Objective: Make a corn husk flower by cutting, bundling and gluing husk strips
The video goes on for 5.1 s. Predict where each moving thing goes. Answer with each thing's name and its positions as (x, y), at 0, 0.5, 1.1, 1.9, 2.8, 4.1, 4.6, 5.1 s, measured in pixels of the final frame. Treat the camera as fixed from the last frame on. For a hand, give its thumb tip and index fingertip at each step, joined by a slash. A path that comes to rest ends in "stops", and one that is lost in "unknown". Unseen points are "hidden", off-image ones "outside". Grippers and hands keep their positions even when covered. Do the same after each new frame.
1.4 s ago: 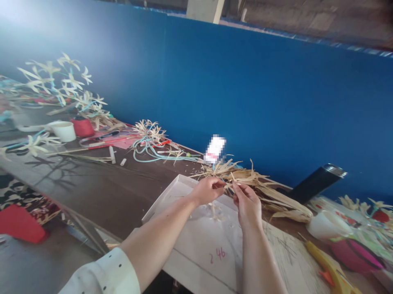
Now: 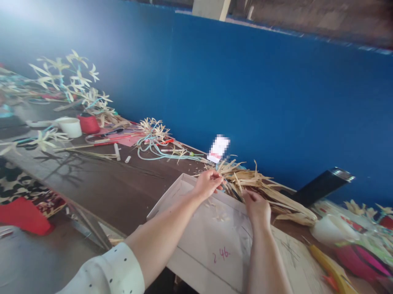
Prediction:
black-handled scissors: hidden (232, 190) (234, 192) (237, 177) (223, 189) (222, 189) (224, 188) (227, 188)
small corn husk strip: (223, 180) (221, 180) (221, 180) (216, 177) (216, 174) stops
left hand: (224, 177)/(222, 178) (223, 179)/(222, 182) (222, 181)/(222, 182) (218, 178)/(217, 176) (216, 173)/(216, 176) stops
right hand: (245, 191)/(244, 191) (236, 194)/(237, 193) (235, 197)/(238, 196) (234, 180)/(239, 173) (219, 191)/(218, 186) (217, 191)/(217, 186) (220, 190)/(220, 186) (221, 188)/(222, 185)

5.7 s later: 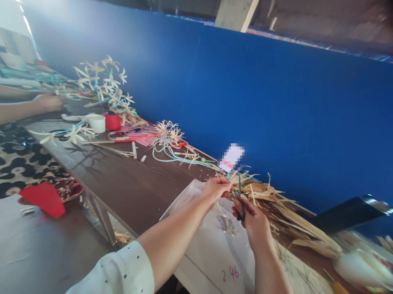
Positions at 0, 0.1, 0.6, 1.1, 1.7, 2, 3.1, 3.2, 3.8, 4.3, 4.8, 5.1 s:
right hand: (236, 201)/(236, 197) (236, 201)/(235, 197) (234, 202)/(235, 197) (234, 202)/(235, 197) (235, 201)/(235, 197) (233, 204)/(234, 197) (232, 204)/(230, 199) (231, 204)/(229, 200) stops

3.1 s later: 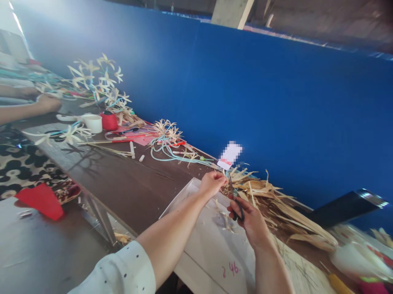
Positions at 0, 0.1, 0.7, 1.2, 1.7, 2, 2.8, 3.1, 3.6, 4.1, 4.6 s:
black-handled scissors: (235, 200) (235, 200) (235, 203) (235, 203) (234, 202) (235, 203) (239, 199) (246, 200) (243, 201) stops
small corn husk strip: (226, 176) (226, 177) (226, 177) (226, 178) (226, 178) (225, 179) (228, 177) (230, 177) (230, 176) (231, 180) (233, 185)
left hand: (227, 178)/(226, 180) (226, 178)/(225, 181) (226, 180)/(226, 183) (225, 180)/(225, 184) (226, 181)/(225, 184) (225, 182)/(225, 185) (227, 180)/(226, 183) (230, 180)/(229, 181) (229, 177)/(229, 180) (232, 180)/(231, 187) (233, 186)/(233, 191)
right hand: (231, 201)/(229, 197) (230, 201)/(228, 198) (232, 203)/(227, 199) (231, 204)/(228, 200) (231, 204)/(228, 199) (230, 204)/(228, 201) (234, 200)/(232, 196) (244, 198)/(241, 196) (238, 199)/(236, 199) stops

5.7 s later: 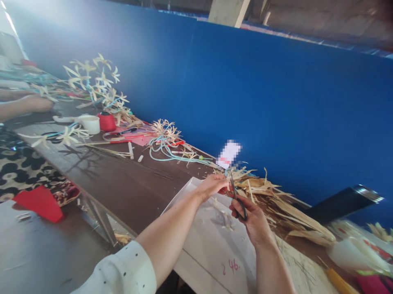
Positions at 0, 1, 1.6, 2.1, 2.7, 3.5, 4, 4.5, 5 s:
black-handled scissors: (236, 199) (237, 199) (245, 196) (236, 197) (226, 199) (242, 202) hidden hidden hidden
small corn husk strip: (228, 180) (229, 181) (231, 177) (232, 177) (229, 181) (229, 179) (234, 187) (238, 192) (240, 195)
left hand: (229, 185)/(228, 189) (230, 184)/(229, 188) (232, 184)/(232, 188) (233, 185)/(232, 187) (231, 185)/(229, 188) (230, 183)/(229, 187) (235, 190)/(234, 190) (238, 190)/(236, 189) (235, 198)/(233, 197)
right hand: (233, 201)/(231, 196) (233, 200)/(231, 196) (239, 196)/(243, 195) unknown

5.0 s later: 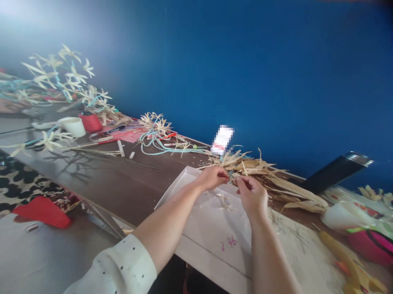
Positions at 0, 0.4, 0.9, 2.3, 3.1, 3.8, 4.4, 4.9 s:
left hand: (230, 180)/(228, 180) (224, 194)/(223, 194) (223, 186)/(220, 187) (219, 170)/(217, 173) (217, 154)/(218, 159) (203, 169)/(203, 174) (191, 190)/(192, 193) (194, 185)/(195, 186)
right hand: (238, 177)/(237, 178) (242, 180)/(241, 181) (243, 179)/(242, 181) (231, 181)/(232, 189) (234, 179)/(234, 178) (233, 180)/(232, 178) (230, 181)/(228, 179) (230, 181)/(228, 180)

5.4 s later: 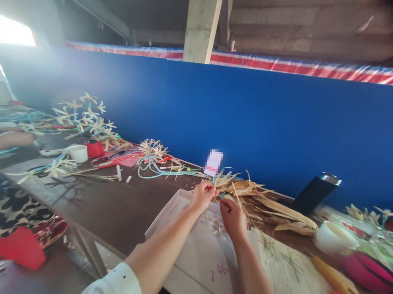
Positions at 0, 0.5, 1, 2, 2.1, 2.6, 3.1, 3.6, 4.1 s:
left hand: (215, 189)/(215, 190) (219, 199)/(219, 200) (223, 204)/(223, 205) (225, 206)/(224, 210) (225, 206)/(224, 210) (224, 208)/(222, 212) (221, 208)/(221, 213) (225, 209)/(225, 214) (227, 205)/(225, 208)
right hand: (222, 203)/(219, 202) (225, 197)/(222, 195) (227, 196)/(225, 198) (230, 196)/(228, 198) (230, 196)/(228, 197) (229, 196)/(228, 197) stops

